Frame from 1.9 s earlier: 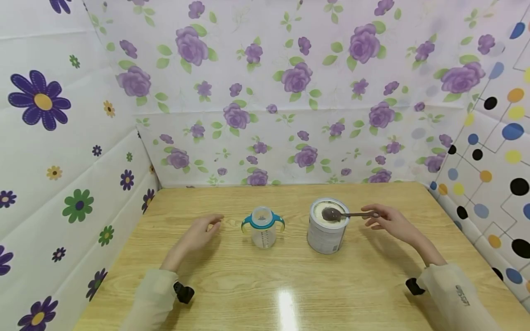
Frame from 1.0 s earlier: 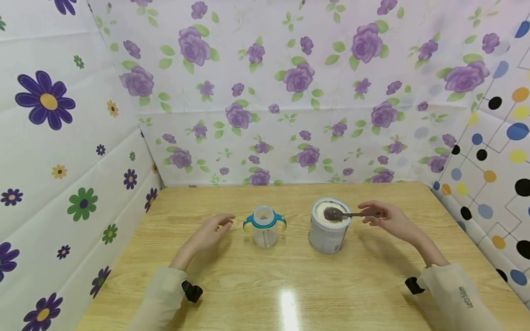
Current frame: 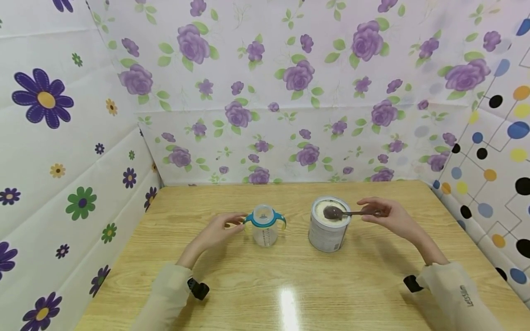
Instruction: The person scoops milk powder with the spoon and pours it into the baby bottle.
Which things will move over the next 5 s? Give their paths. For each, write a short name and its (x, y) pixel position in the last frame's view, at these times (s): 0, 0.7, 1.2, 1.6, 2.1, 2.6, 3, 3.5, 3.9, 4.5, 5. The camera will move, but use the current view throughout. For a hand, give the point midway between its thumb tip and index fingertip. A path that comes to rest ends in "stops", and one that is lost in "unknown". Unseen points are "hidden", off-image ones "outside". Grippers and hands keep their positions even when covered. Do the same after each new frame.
brown long-handled spoon: (351, 213) (350, 206) (350, 203) (348, 202) (342, 209) (346, 209) (347, 205) (344, 206) (347, 205) (348, 203) (349, 199)
right hand: (356, 208) (356, 200) (356, 198) (352, 200) (345, 206) (351, 204) (350, 200) (347, 198) (350, 197) (353, 197) (355, 193)

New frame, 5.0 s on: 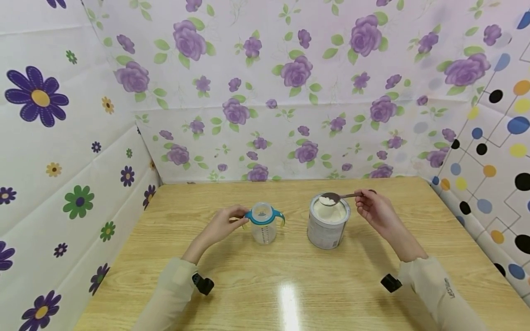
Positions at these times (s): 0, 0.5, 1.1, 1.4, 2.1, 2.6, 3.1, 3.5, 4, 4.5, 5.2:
brown long-handled spoon: (347, 196) (345, 196) (340, 195) (341, 194) (341, 190) (337, 189) (333, 188) (328, 187) (323, 188) (318, 188) (308, 191)
right hand: (354, 191) (351, 190) (346, 188) (347, 188) (347, 183) (344, 182) (340, 181) (334, 181) (329, 181) (324, 182) (315, 183)

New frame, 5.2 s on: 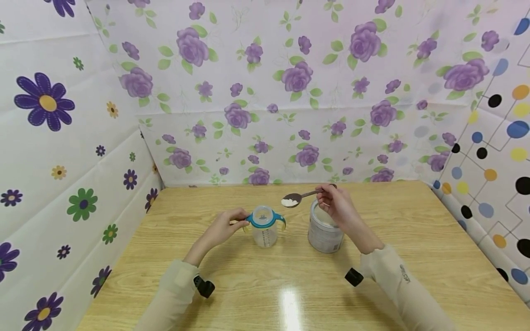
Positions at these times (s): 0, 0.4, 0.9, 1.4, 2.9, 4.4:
brown long-handled spoon: (309, 194) (305, 194) (299, 196) (295, 197) (282, 200) (278, 213)
right hand: (315, 186) (311, 187) (304, 188) (300, 189) (285, 192) (273, 215)

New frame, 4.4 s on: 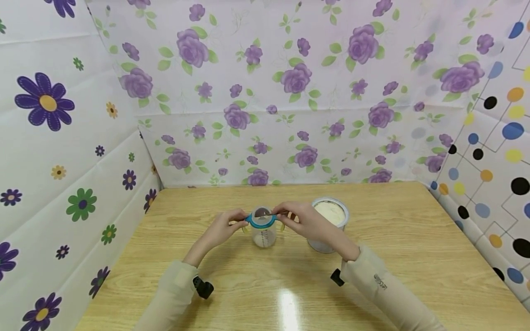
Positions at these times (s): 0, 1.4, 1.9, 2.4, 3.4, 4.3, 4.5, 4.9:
brown long-handled spoon: (277, 213) (279, 205) (280, 204) (285, 201) (292, 198) (298, 198) stops
right hand: (272, 215) (281, 199) (283, 197) (288, 193) (296, 189) (302, 189) stops

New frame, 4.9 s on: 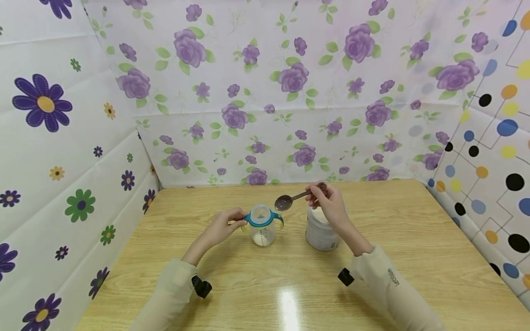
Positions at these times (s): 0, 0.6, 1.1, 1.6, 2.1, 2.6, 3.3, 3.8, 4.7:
brown long-handled spoon: (300, 196) (306, 195) (310, 193) (316, 192) (322, 190) (327, 190) (330, 191) (334, 191) (340, 192)
right hand: (304, 187) (311, 185) (315, 184) (321, 183) (328, 181) (333, 180) (335, 181) (340, 181) (345, 182)

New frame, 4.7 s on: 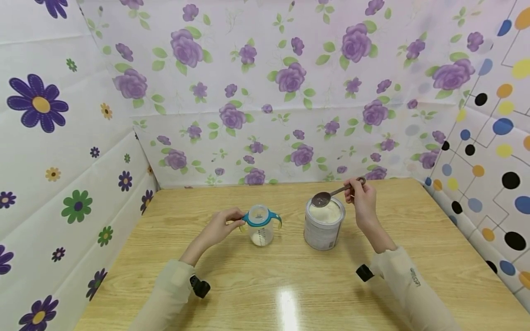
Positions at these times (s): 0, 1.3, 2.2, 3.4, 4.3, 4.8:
brown long-handled spoon: (338, 191) (335, 197) (325, 202) (335, 198) (338, 196) (337, 194)
right hand: (343, 181) (335, 187) (323, 194) (338, 188) (343, 186) (343, 185)

